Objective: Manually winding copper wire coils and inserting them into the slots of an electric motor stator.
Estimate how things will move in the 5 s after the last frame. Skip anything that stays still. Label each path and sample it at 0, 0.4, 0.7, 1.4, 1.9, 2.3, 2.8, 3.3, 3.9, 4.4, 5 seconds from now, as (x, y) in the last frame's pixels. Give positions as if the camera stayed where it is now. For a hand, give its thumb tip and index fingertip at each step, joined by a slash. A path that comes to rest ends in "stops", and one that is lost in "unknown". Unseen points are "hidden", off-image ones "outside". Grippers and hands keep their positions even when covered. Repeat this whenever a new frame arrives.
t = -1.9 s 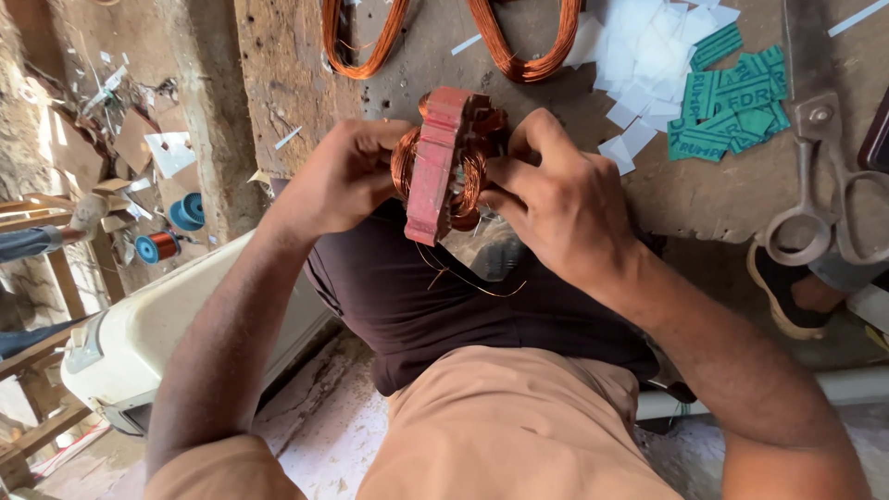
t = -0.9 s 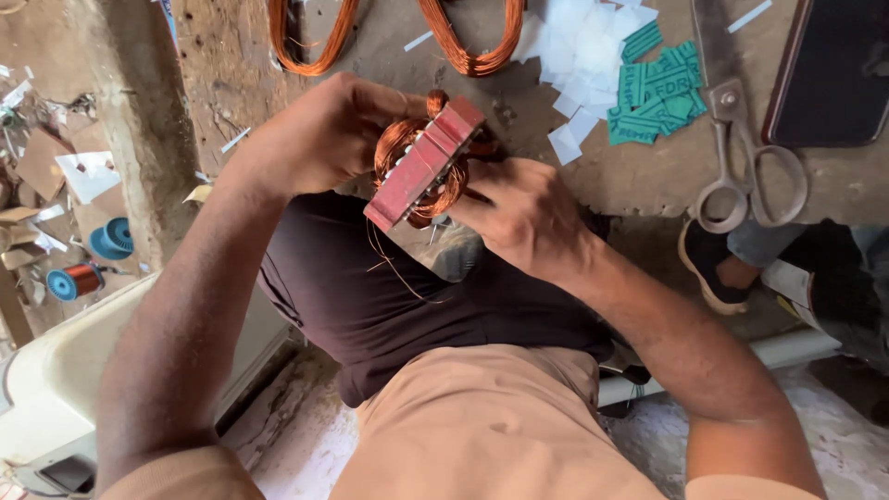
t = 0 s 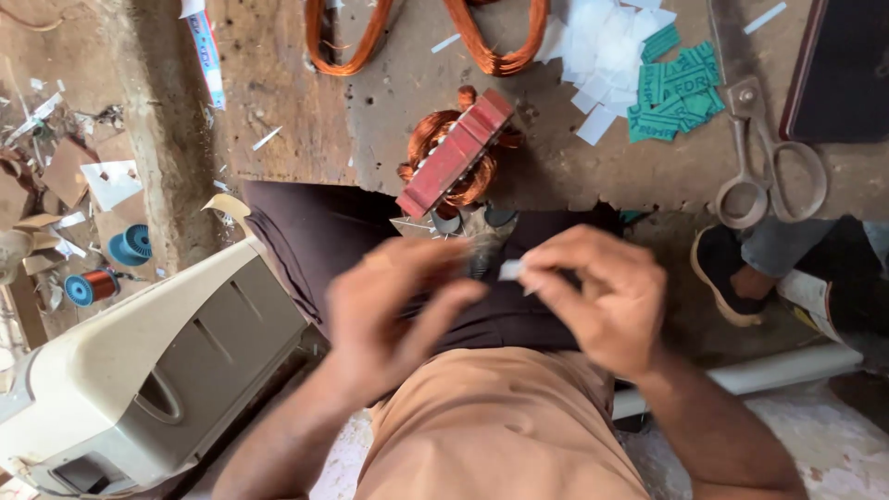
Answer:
small white insulation paper piece: (511, 269) (507, 285) (492, 282) hidden hidden hidden hidden hidden hidden hidden hidden
left hand: (474, 288)/(458, 249) (498, 301)/(497, 285) (439, 274)/(441, 269) (430, 136)/(433, 117) (439, 147)/(456, 118) (445, 150)/(454, 125) (434, 130)/(452, 110) (426, 148)/(456, 110) (437, 146)/(460, 49) (427, 138)/(441, 49) (425, 154)/(453, 55)
right hand: (533, 273)/(538, 256) (516, 293)/(524, 273) (513, 281)/(514, 267) (473, 197)/(480, 186) (476, 187)/(478, 185) (477, 197)/(479, 182) (480, 192)/(481, 187) (472, 188)/(477, 175) (469, 157)/(493, 121) (485, 156)/(495, 141) (489, 178)/(493, 159)

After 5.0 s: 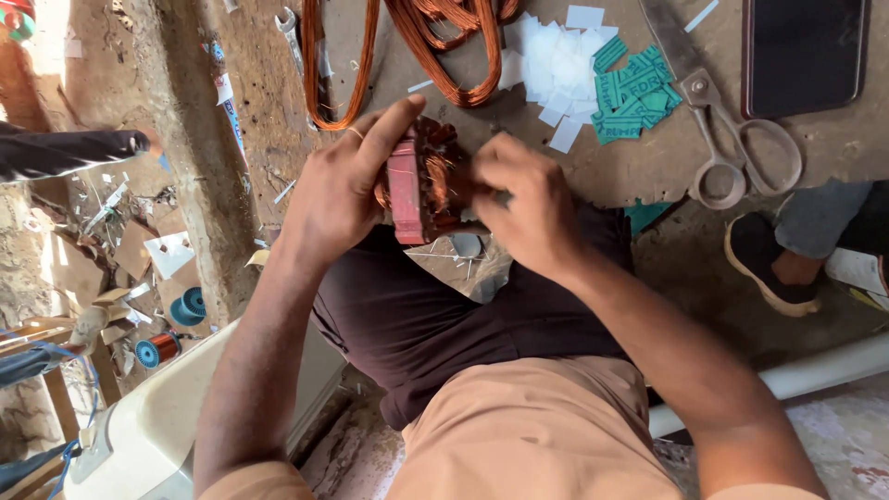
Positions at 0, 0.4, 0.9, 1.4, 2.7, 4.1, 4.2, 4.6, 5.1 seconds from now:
left hand: (410, 181)/(412, 94) (421, 181)/(424, 109) (418, 173)/(421, 120) (407, 161)/(395, 107) (414, 160)/(424, 178) (415, 185)/(403, 139) (410, 181)/(405, 149) (413, 190)/(411, 163) (406, 182)/(407, 157)
right hand: (466, 193)/(466, 176) (454, 174)/(460, 153) (456, 177)/(456, 144) (469, 161)/(458, 149) (465, 208)/(464, 197) (464, 168)/(466, 155) (464, 165)/(465, 156) (462, 164)/(460, 152) (455, 179)/(453, 156)

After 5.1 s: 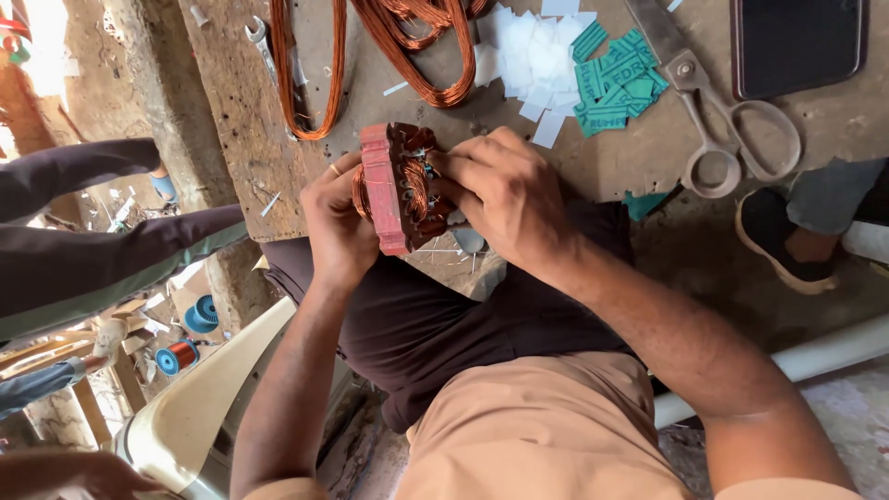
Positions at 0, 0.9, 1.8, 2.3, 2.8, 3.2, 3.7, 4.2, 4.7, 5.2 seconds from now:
small white insulation paper piece: (547, 128) (547, 128) (547, 128) (547, 128) (547, 128) (547, 128) (547, 128) (547, 128) (547, 128) (537, 154)
left hand: (397, 187)/(395, 163) (409, 178)/(405, 124) (373, 178)/(394, 188) (393, 204)/(405, 187) (403, 191)/(401, 161) (403, 191)/(406, 168) (392, 189)/(393, 170) (386, 165)/(385, 158) (409, 175)/(403, 130) (422, 184)/(379, 111)
right hand: (444, 183)/(440, 160) (454, 186)/(454, 159) (488, 163)/(457, 151) (468, 197)/(463, 174) (459, 183)/(460, 167) (455, 168)/(455, 157) (440, 189)/(442, 162) (440, 188)/(442, 150) (449, 195)/(456, 156) (527, 169)/(533, 140)

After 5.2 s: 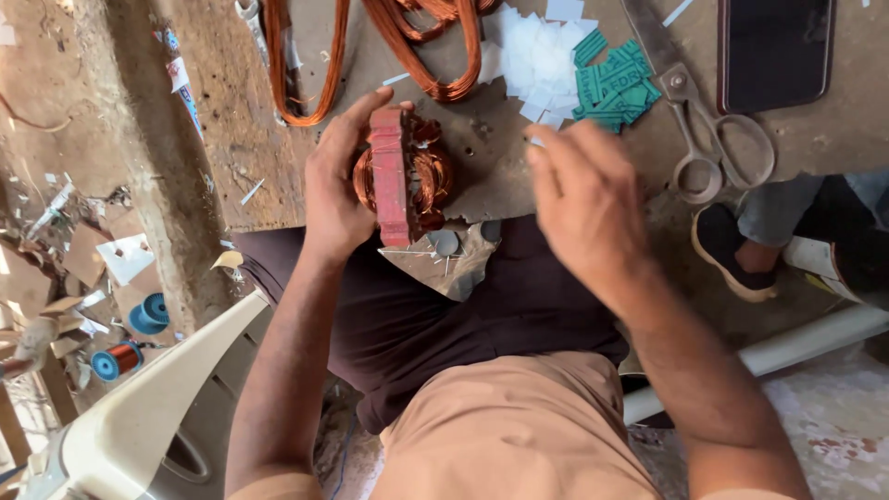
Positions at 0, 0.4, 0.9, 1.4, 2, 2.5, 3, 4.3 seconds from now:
small white insulation paper piece: (536, 142) (517, 215) (483, 292) (486, 168) (433, 145) (428, 137) stops
left hand: (419, 168)/(382, 90) (325, 226)/(325, 225) (471, 301)/(475, 280) (268, 193)/(285, 208) (406, 154)/(397, 106) (408, 154)/(395, 100) (405, 155)/(400, 96) (413, 161)/(407, 107)
right hand: (524, 158)/(531, 130) (527, 234)/(524, 221) (497, 299)/(499, 276) (503, 178)/(505, 161) (449, 166)/(447, 149) (450, 157)/(445, 146) (450, 155)/(447, 150) (425, 140)/(459, 129)

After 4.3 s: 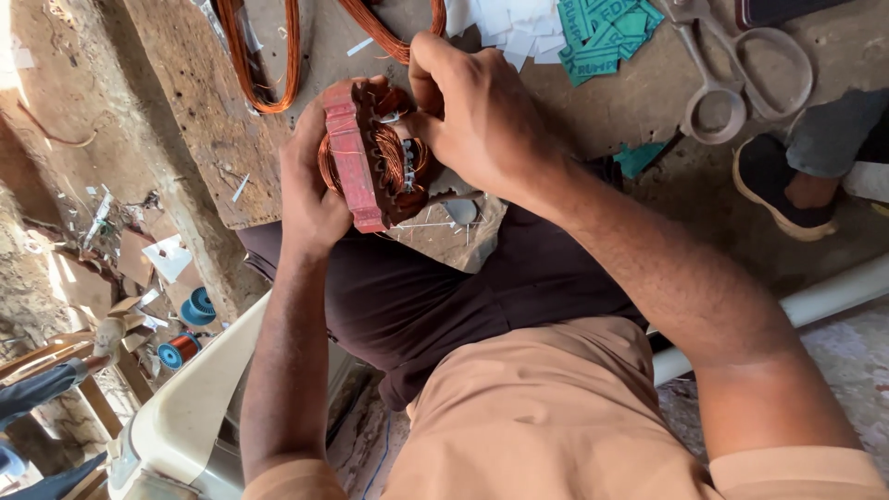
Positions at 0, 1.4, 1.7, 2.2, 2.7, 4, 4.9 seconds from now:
red stator with copper windings: (367, 154) (380, 140) (373, 149) (369, 162) (360, 205) (344, 149) (355, 148)
left hand: (384, 142)/(368, 83) (336, 107)/(356, 96) (325, 106)/(359, 93) (328, 123)/(358, 105) (306, 154)/(349, 143) (308, 149)/(306, 97) (315, 140)/(334, 113)
right hand: (396, 116)/(430, 100) (385, 240)/(389, 215) (386, 237)/(388, 210) (408, 230)/(381, 193) (424, 240)/(413, 205) (385, 208)/(360, 210) (385, 199)/(366, 199)

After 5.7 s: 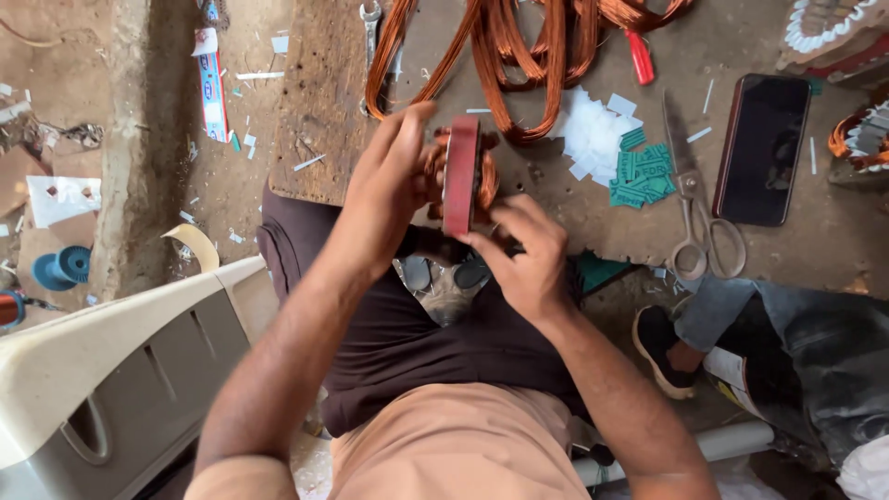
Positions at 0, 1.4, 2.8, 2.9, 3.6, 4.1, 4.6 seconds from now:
red stator with copper windings: (461, 175) (472, 175) (478, 208) (476, 208) (477, 208) (536, 255) outside
left hand: (416, 125)/(443, 113) (426, 184)/(422, 94) (447, 178)/(461, 205) (445, 175)/(458, 205) (452, 185)/(451, 212) (418, 155)/(422, 179) (424, 157)/(426, 182)
right hand: (472, 236)/(491, 216) (531, 171)/(526, 101) (512, 203)/(506, 183) (516, 204)/(507, 181) (516, 223)/(514, 195) (567, 298)/(607, 274) outside

